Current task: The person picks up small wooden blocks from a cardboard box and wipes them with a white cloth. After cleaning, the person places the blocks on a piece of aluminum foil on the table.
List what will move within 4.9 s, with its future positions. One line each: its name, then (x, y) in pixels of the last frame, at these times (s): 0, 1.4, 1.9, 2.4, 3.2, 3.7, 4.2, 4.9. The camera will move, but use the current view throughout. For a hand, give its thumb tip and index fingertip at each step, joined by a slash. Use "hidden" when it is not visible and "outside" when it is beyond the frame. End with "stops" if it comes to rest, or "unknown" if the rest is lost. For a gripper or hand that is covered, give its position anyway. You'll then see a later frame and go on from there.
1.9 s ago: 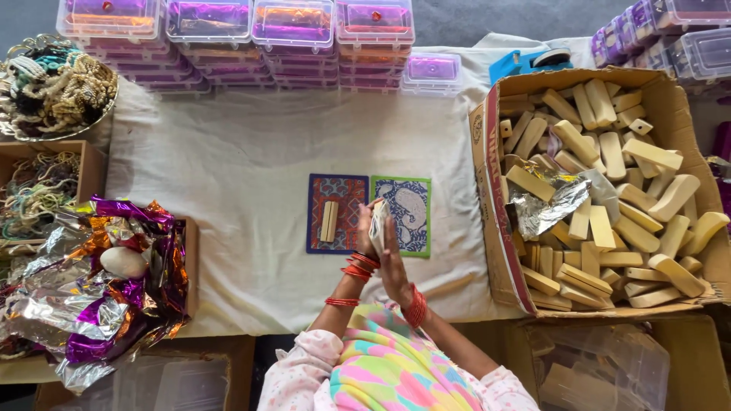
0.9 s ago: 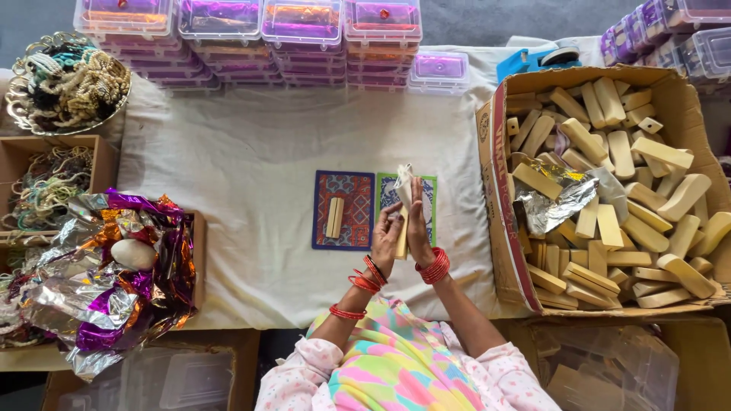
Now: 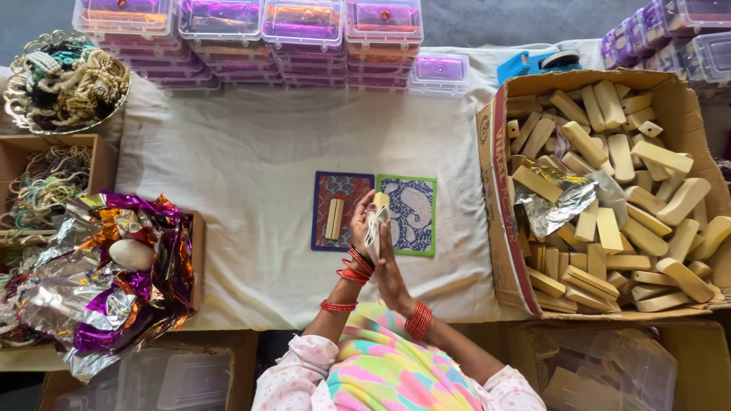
white cloth: (375, 232) (392, 194) (385, 207) (372, 233) (411, 190) (386, 222) (374, 233) (385, 216)
small wooden block stack: (380, 205) (394, 236) (384, 219) (374, 202) (402, 238) (386, 208) (380, 200) (385, 199)
left hand: (376, 206)/(374, 191) (388, 215)/(387, 203) (387, 213)/(384, 197) (369, 206)/(369, 190) (399, 219)/(402, 207) (373, 216)/(386, 202) (357, 200)/(376, 182) (373, 216)/(382, 196)
right hand: (385, 256)/(387, 221) (414, 217)/(408, 186) (398, 240)/(396, 206) (388, 258)/(385, 221) (426, 217)/(420, 189) (393, 254)/(396, 220) (381, 270)/(384, 228) (397, 250)/(401, 212)

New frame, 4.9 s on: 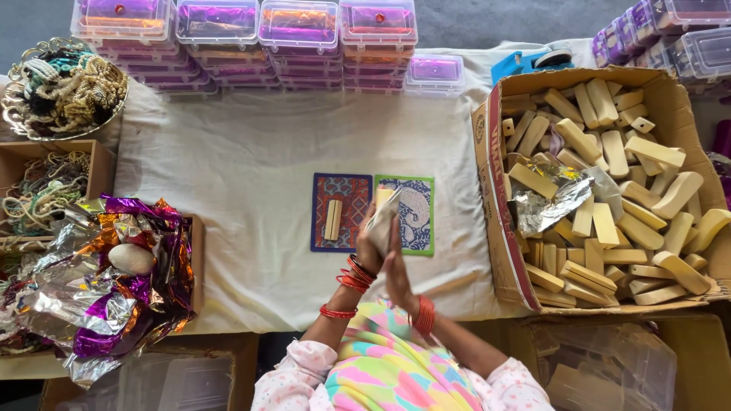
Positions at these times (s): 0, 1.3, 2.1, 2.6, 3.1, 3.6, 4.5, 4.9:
white cloth: (384, 219) (394, 190) (387, 205) (412, 189) (420, 192) (390, 224) (401, 200) (409, 195)
small wooden block stack: (384, 202) (389, 232) (395, 235) (399, 237) (401, 228) (392, 206) (395, 237) (399, 241)
left hand: (372, 219)/(381, 199) (377, 214)/(391, 198) (353, 207)/(385, 187) (391, 217)/(396, 200) (404, 225)/(398, 197) (384, 215)/(383, 196) (391, 213)/(392, 196) (396, 222)/(400, 207)
right hand: (396, 253)/(399, 215) (399, 219)/(404, 186) (388, 233)/(401, 200) (418, 214)/(426, 184) (425, 221)/(423, 192) (403, 246)/(405, 211) (405, 232)/(412, 196) (410, 229)/(419, 191)

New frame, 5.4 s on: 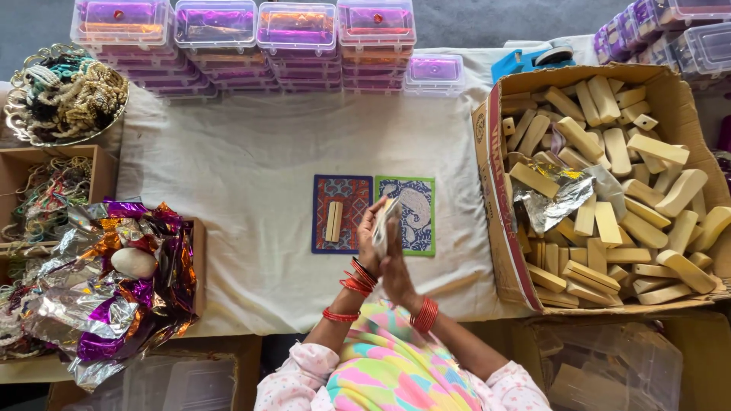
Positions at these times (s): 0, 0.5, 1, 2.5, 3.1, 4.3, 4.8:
white cloth: (385, 225) (377, 245) (387, 223) (386, 185) (384, 186) (400, 195) (377, 202)
small wooden block stack: (385, 210) (384, 208) (391, 202) (383, 230) (385, 228) hidden hidden
left hand: (383, 216)/(384, 203) (374, 205)/(374, 189) (393, 213)/(382, 191) (383, 205)/(389, 193) (390, 207)/(397, 194) (387, 209)/(394, 197) (372, 205)/(383, 183)
right hand: (390, 255)/(396, 217) (381, 273)/(385, 233) (390, 257)/(397, 217) (395, 215)/(408, 180) (389, 214)/(408, 180) (410, 219)/(417, 185) (382, 229)/(393, 194)

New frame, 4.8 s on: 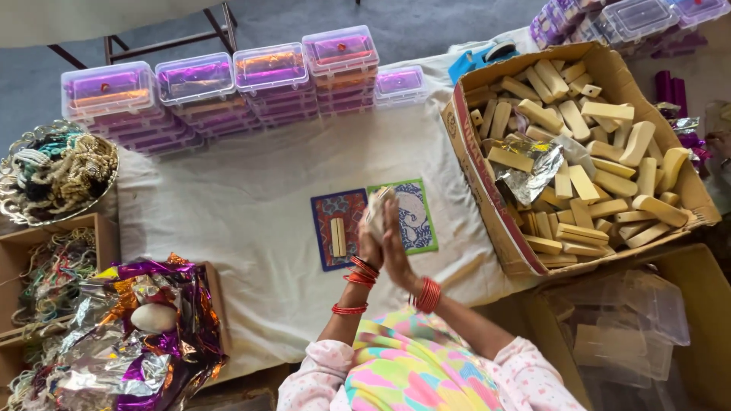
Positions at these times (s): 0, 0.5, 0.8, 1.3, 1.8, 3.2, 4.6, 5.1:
white cloth: (379, 211) (384, 238) (405, 189) (398, 199) (436, 254) (455, 244) stops
small wooden block stack: hidden (388, 204) (406, 229) (398, 234) (385, 257) (379, 248) stops
aluminum foil sheet: (530, 171) (530, 171) (530, 171) (530, 171) (530, 171) (540, 147) (335, 279) (298, 279)
left hand: (372, 216)/(377, 194) (373, 219)/(379, 190) (398, 219)/(397, 204) (392, 223)/(390, 207) (388, 250)/(380, 239) (374, 238)/(375, 230) (291, 278)/(304, 280) (258, 285)/(254, 282)
right hand: (389, 235)/(390, 201) (396, 260)/(391, 222) (419, 210)/(417, 181) (414, 213)/(415, 184) (455, 236)/(445, 230) (572, 141)/(568, 129) (380, 269)/(373, 265) (371, 248)/(357, 228)

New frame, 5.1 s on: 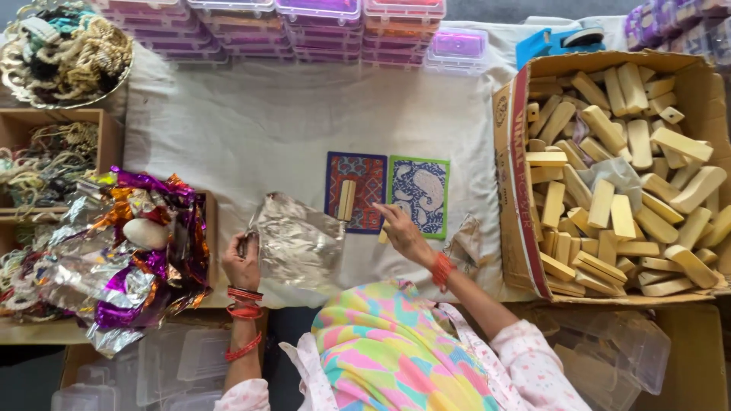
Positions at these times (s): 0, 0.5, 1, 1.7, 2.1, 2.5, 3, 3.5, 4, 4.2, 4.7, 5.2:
small wooden block stack: (385, 231) (385, 231) (385, 231) (408, 211) (467, 204) (471, 194) stops
small wooden block stack: (346, 200) (348, 209) (361, 215) (395, 234) (436, 208) (483, 179) (483, 179) (483, 179) (480, 182) (470, 186) (411, 164) (413, 159)
aluminum foil sheet: (297, 242) (227, 238) (237, 235) (298, 268) (402, 226) (405, 210) (387, 218) (387, 217) (395, 214) (392, 214) (397, 222) (398, 220)
left hand: (255, 236)/(252, 232) (254, 251)/(248, 237) (290, 240)/(289, 229) (352, 246)/(348, 245) (418, 205)/(414, 210) (411, 173)/(414, 178) (378, 169)/(393, 153) (406, 204)/(413, 184) (411, 205)/(419, 186) stops
right hand: (381, 230)/(372, 206) (357, 209)/(345, 197) (365, 204)/(355, 196) (405, 230)/(394, 225) (463, 213)/(470, 183) (411, 223)/(422, 204) (404, 210)/(402, 219) (412, 219)/(417, 231) (456, 207)/(466, 190) (471, 201)/(470, 194) (412, 184)/(415, 169) (412, 177)/(415, 162)

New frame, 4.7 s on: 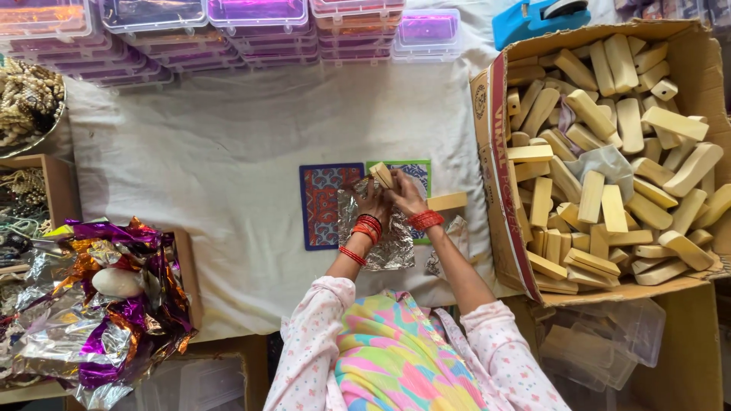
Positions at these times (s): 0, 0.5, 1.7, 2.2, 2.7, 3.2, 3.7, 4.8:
small wooden block stack: (447, 201) (447, 201) (447, 201) (439, 209) (422, 177) (372, 229) (371, 207) (367, 200)
small wooden block stack: (382, 176) (382, 171) (364, 195) (373, 199) (374, 199) (371, 197) (370, 195) (366, 193)
aluminum foil sheet: (377, 228) (377, 229) (371, 225) (373, 218) (373, 204) (375, 224) stops
left hand: (393, 213)/(396, 190) (391, 216)/(399, 193) (361, 223)/(349, 182) (362, 225)/(353, 183) (366, 215)/(353, 180) (357, 221)/(347, 179) (355, 220)/(347, 180) (359, 225)/(349, 181)
right hand: (387, 190)/(389, 173) (386, 184)/(388, 167) (388, 199)/(375, 190) (460, 213)/(444, 194) (420, 175)/(417, 160) (379, 206)/(371, 213) (379, 214)/(376, 199) (377, 206)/(373, 187)

